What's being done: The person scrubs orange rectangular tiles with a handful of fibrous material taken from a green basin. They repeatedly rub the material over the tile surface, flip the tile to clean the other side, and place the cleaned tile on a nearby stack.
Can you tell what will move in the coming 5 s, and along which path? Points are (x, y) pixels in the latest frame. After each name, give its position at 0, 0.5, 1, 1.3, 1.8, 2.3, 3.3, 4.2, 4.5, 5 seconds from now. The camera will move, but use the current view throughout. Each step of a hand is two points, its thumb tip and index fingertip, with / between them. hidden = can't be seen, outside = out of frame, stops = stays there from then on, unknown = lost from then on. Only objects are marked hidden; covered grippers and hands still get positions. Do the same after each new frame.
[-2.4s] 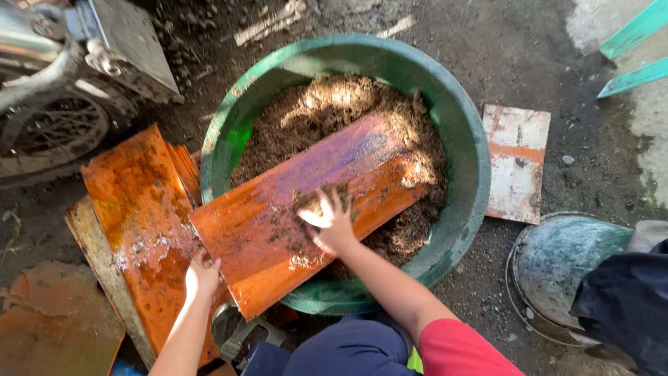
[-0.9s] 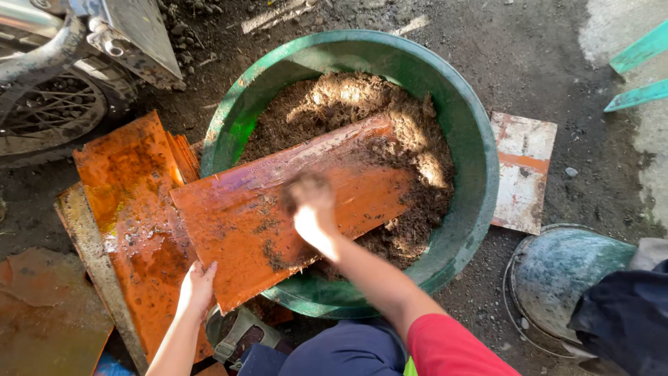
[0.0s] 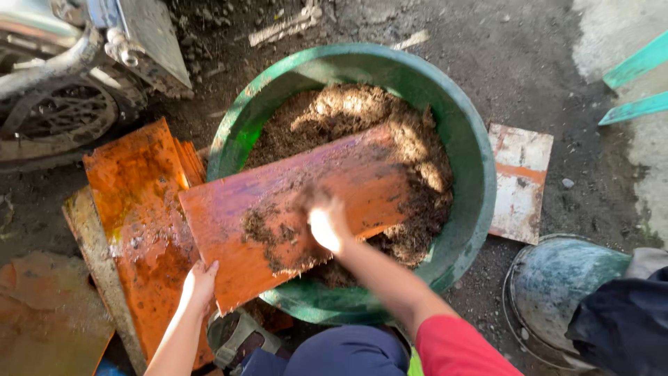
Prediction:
orange rectangular tile: (301, 209) (297, 216) (298, 224) (301, 219) (302, 219) (302, 219) (307, 216) stops
handful of brown fibre: (313, 202) (396, 148) (359, 148) (353, 148) (405, 161) (386, 162) (292, 174) (275, 201) (342, 185) (287, 246)
left hand: (216, 262)/(216, 261) (216, 272)/(211, 273) (214, 276)/(210, 278) (218, 273)/(211, 274) (220, 272)/(207, 271) (220, 269)/(211, 269) (224, 266)/(212, 267) (222, 267)/(207, 267) (221, 269)/(210, 269) (220, 261)/(205, 260)
right hand: (316, 205)/(312, 204) (378, 160)/(377, 145) (366, 143)/(357, 144) (348, 153)/(352, 151) (398, 176)/(404, 162) (383, 177)/(378, 169) (286, 176)/(286, 172) (280, 216)/(269, 200) (338, 185)/(330, 189) (306, 256)/(292, 234)

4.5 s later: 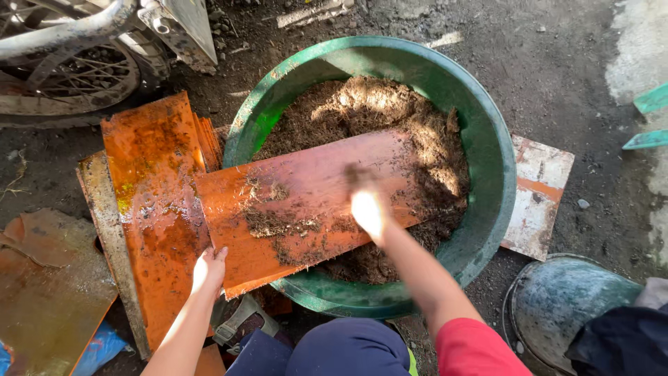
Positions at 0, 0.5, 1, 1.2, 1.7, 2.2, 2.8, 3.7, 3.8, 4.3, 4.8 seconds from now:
orange rectangular tile: (311, 207) (314, 202) (296, 203) (278, 202) (273, 204) (287, 194) (284, 199) (286, 193) (290, 193) (285, 177) (279, 167)
handful of brown fibre: (358, 180) (295, 234) (418, 207) (327, 220) (350, 201) (419, 212) (361, 243) (397, 204) (356, 200) (255, 153) hidden
left hand: (226, 249)/(215, 247) (227, 241)/(211, 238) (207, 234)/(198, 232) (177, 232)/(171, 232) (171, 233)/(163, 233) (189, 221)/(176, 218) (254, 171)/(265, 142) (200, 229)/(186, 225) (201, 229)/(186, 227) (188, 206)/(181, 198) (204, 178)/(195, 166)
right hand: (353, 180)/(346, 182) (313, 246)/(301, 223) (402, 206)/(416, 195) (331, 233)/(324, 216) (335, 206)/(338, 194) (399, 219)/(415, 200) (353, 261)/(351, 240) (379, 198)/(393, 192) (353, 200)/(356, 200) (258, 181)/(259, 163) (384, 223)/(416, 192)

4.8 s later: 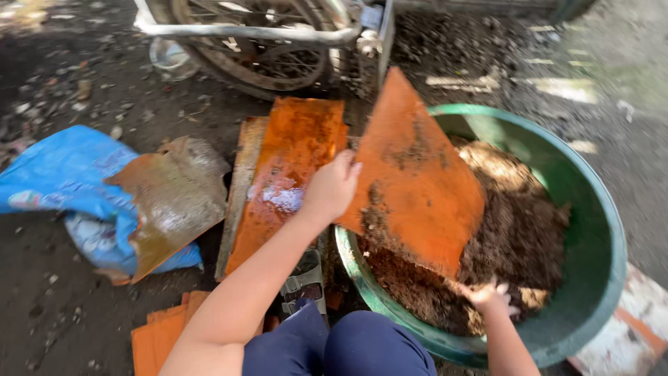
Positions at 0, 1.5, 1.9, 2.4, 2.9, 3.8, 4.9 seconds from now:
orange rectangular tile: (412, 183) (446, 167) (452, 187) (453, 200) (450, 206) (444, 190) (428, 190)
handful of brown fibre: hidden (458, 168) (493, 135) (484, 116) (498, 71) (469, 178) (394, 198)
left hand: (357, 165)/(350, 156) (428, 149)/(423, 127) (441, 174)/(422, 165) (444, 171)/(418, 169) (444, 174)/(423, 172) (416, 165)/(404, 161) (349, 134)/(381, 134)
right hand: (453, 285)/(496, 272) (460, 155)/(468, 155) (489, 129)/(507, 123) (467, 127)/(483, 107) (476, 86)/(488, 64) (469, 167)/(467, 159) (373, 210)/(375, 197)

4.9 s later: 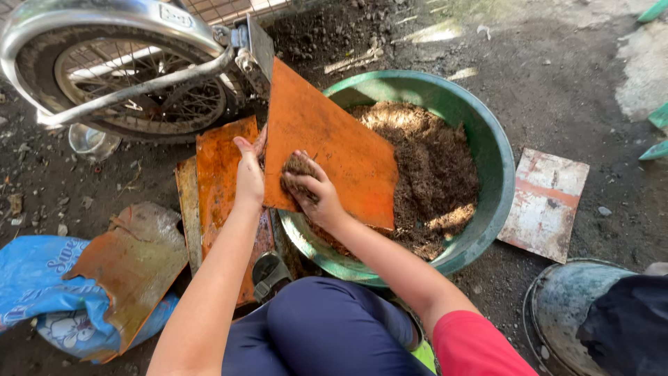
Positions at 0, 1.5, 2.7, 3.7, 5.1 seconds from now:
orange rectangular tile: (329, 157) (319, 167) (383, 129) (404, 128) (201, 127)
handful of brown fibre: (297, 172) (368, 203) hidden hidden hidden
left hand: (239, 137)/(273, 128) (251, 176)/(254, 178) (355, 132)/(358, 123) (343, 157)/(343, 111) (203, 80)/(161, 56)
right hand: (286, 190)/(281, 177) (355, 200)/(360, 199) (387, 207)/(394, 181) (425, 169)/(429, 165) (428, 241)/(431, 234)

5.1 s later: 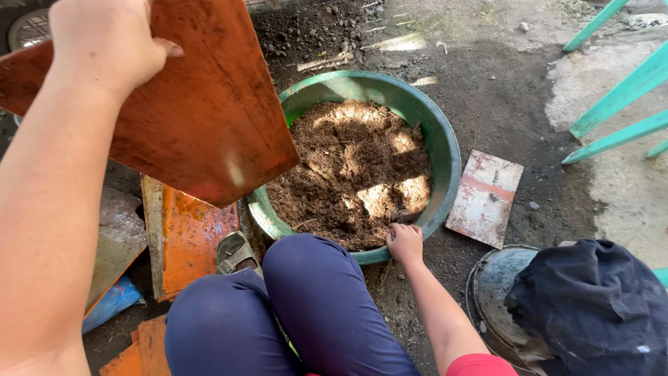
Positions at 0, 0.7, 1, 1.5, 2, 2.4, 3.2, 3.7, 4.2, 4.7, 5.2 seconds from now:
orange rectangular tile: (172, 99) outside outside (188, 287) stops
orange rectangular tile: (198, 230) (198, 230) (198, 230) (198, 230) (198, 230) (198, 230) (187, 193) (170, 194) (127, 180) (173, 170) (252, 146)
left hand: (179, 51)/(139, 22) outside outside outside (198, 274)/(179, 275) (210, 260)/(208, 264) (233, 267)/(241, 272) (214, 272)/(220, 264) (106, 216)/(118, 208) (173, 188)/(152, 172) (200, 145)/(191, 116)
right hand: (386, 229)/(389, 223) (391, 226)/(395, 222) (390, 231)/(397, 227) (397, 223)/(397, 214) (395, 227)/(396, 216) (389, 229)/(391, 216) (268, 193)/(264, 192) (214, 235)/(213, 232) (182, 169)/(181, 167) (249, 170)/(251, 165) (306, 189)/(317, 192)

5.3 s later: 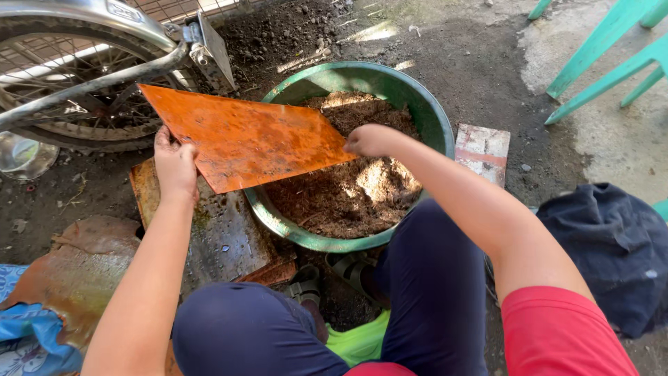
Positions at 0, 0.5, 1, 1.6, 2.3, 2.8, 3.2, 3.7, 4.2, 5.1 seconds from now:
orange rectangular tile: (250, 138) (237, 143) (259, 185) (268, 159) (259, 188) (255, 196) (251, 193) (247, 193) (240, 193) (251, 188)
handful of brown fibre: hidden hidden hidden (388, 219) (358, 190) (317, 166) (299, 173) (345, 151) (272, 137) (298, 181)
left hand: (196, 148)/(177, 121) (170, 142)/(155, 104) (183, 197)/(164, 174) (206, 156)/(187, 122) (185, 188)/(167, 163) (181, 196)/(162, 171) (182, 192)/(163, 169) (182, 192)/(159, 170) (177, 194)/(157, 170) (185, 187)/(167, 161)
right hand: (341, 152)/(347, 150) (360, 221)/(363, 198) (359, 244)/(352, 222) (378, 236)/(377, 214) (348, 193)/(355, 176) (312, 184)/(317, 170) (291, 178)/(291, 165) (340, 153)/(342, 143) (274, 142)/(274, 129) (288, 182)/(307, 165)

